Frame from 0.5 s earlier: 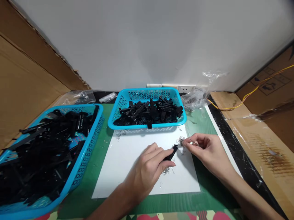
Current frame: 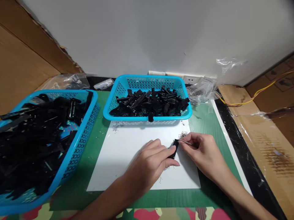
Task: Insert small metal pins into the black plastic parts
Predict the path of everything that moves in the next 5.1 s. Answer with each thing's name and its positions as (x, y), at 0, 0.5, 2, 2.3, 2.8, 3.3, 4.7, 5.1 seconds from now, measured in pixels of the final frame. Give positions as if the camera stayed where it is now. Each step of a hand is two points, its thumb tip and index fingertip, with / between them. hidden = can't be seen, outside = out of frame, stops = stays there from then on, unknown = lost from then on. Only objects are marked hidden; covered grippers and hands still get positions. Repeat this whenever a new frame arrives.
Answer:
black plastic part: (174, 149) (173, 151) (174, 147) (174, 147) (174, 146) (168, 144) hidden hidden
thin metal pin tool: (186, 142) (185, 145) (190, 133) (190, 135) (188, 135) (206, 124) (194, 126) (193, 133)
left hand: (177, 161)/(178, 151) (179, 163)/(177, 154) (174, 157)/(177, 151) (173, 156)/(178, 148) (171, 153)/(177, 147) (168, 149)/(172, 142) (51, 113)/(65, 111) (59, 151)/(63, 146)
right hand: (180, 143)/(180, 148) (179, 145)/(179, 149) (185, 137)/(186, 139) (183, 137)/(184, 141) (182, 137)/(182, 140) (202, 127)/(199, 124) (191, 127)/(188, 127) (193, 133)/(188, 131)

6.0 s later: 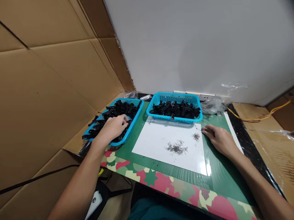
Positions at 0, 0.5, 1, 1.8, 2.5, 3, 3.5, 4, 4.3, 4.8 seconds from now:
black plastic part: hidden hidden (157, 113) (189, 128) (188, 128) (194, 131) (195, 136) (197, 139) stops
thin metal pin tool: (205, 130) hidden hidden (202, 131) (202, 137) (219, 134) (211, 135) (210, 139) stops
left hand: (127, 123)/(128, 122) (126, 117)/(126, 114) (161, 113)/(157, 111) (197, 131)/(197, 137) (195, 136)/(198, 140) (197, 141)/(201, 128) (197, 141)/(200, 137) (198, 141)/(195, 145) stops
right hand: (202, 131)/(203, 132) (206, 127)/(207, 129) (208, 125)/(209, 130) (199, 129)/(199, 133) (200, 137)/(199, 138) (210, 133)/(212, 135) (203, 136)/(208, 141) (202, 140)/(206, 144) stops

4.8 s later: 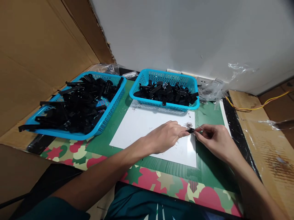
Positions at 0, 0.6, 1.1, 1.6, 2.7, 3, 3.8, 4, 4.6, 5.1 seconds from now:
black plastic part: (190, 131) (190, 131) (190, 131) (188, 122) (194, 118) (193, 124) (186, 127) (188, 126) (190, 116) (197, 120)
thin metal pin tool: (200, 131) (207, 127) (204, 124) (209, 119) (208, 132) (205, 134) (201, 138) (201, 140) (206, 136) (200, 144)
left hand: (190, 134)/(184, 139) (191, 135)/(186, 137) (189, 135)/(187, 137) (185, 119)/(185, 131) (190, 121)/(191, 125) (196, 131)/(192, 131) (193, 133)/(191, 133) (192, 132)/(189, 133) (189, 128)/(193, 126) (189, 129)/(196, 112)
right hand: (195, 132)/(196, 137) (201, 123)/(201, 127) (198, 125)/(198, 128) (206, 122)/(201, 123) (201, 129)/(201, 130) (195, 128)/(194, 130) (197, 134)/(191, 131) (196, 134)/(192, 132) (199, 130)/(198, 132) (199, 133)/(197, 138)

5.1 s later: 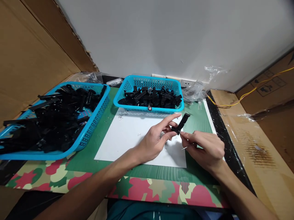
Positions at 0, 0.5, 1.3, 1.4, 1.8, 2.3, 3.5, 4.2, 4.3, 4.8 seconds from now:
black plastic part: (182, 123) (181, 126) (173, 134) (175, 135) (178, 135) (176, 136) hidden hidden hidden hidden
thin metal pin tool: (186, 147) (189, 144) (185, 137) (187, 132) (194, 122) (184, 124) (185, 125) (186, 131) (183, 130) (188, 131)
left hand: (175, 133)/(180, 115) (175, 134)/(183, 121) (176, 139)/(176, 134) (175, 138)/(176, 134) (174, 139)/(175, 136) (175, 139)/(173, 139) (172, 90)/(170, 89) (45, 101)/(56, 100) (32, 109)/(45, 108) (56, 128)/(59, 127)
right hand: (185, 135)/(183, 141) (182, 138)/(180, 138) (182, 137)/(180, 138) (184, 133)/(179, 133) (187, 125)/(188, 123) (177, 129)/(180, 129) (182, 126)/(180, 130) (179, 133)/(180, 134) (178, 132)/(180, 133) (184, 134)/(182, 133)

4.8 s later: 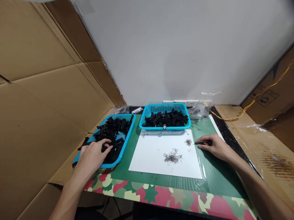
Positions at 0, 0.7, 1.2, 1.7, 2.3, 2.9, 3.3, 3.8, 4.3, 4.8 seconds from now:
black plastic part: hidden hidden (123, 141) (186, 138) (185, 150) (182, 150) (181, 147) (179, 140) (181, 138) (190, 139)
thin metal pin tool: (200, 142) (202, 143) (204, 144) (206, 138) (202, 144) (201, 147) (198, 148) (202, 142) (205, 144) (208, 140)
left hand: (112, 144)/(112, 144) (108, 148)/(105, 135) (118, 135)/(120, 125) (191, 128)/(192, 127) (196, 141)/(193, 147) (193, 145)/(192, 150) (191, 146)/(189, 152) (183, 133)/(185, 132) (186, 134)/(190, 136) (191, 142)/(195, 140)

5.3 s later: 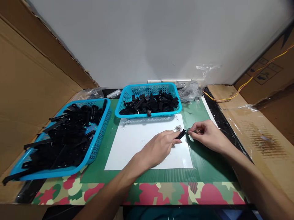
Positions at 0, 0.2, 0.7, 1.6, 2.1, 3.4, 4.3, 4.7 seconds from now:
black plastic part: (181, 135) (181, 135) (181, 136) (181, 134) (183, 135) (181, 135) (163, 100) (159, 104)
thin metal pin tool: (195, 131) (194, 132) (192, 134) (198, 120) (192, 122) (198, 116) (194, 123) (190, 128)
left hand: (180, 140)/(184, 139) (179, 141)/(184, 141) (178, 141)/(182, 141) (180, 140)/(183, 138) (182, 142)/(183, 139) (181, 141)/(183, 137) (165, 106)/(164, 100) (158, 107)/(161, 100)
right hand: (189, 133)/(191, 137) (189, 134)/(190, 138) (187, 134)/(188, 140) (192, 122)/(191, 123) (185, 126)/(189, 126) (195, 116)/(194, 117) (190, 123)/(185, 124) (187, 127)/(183, 130)

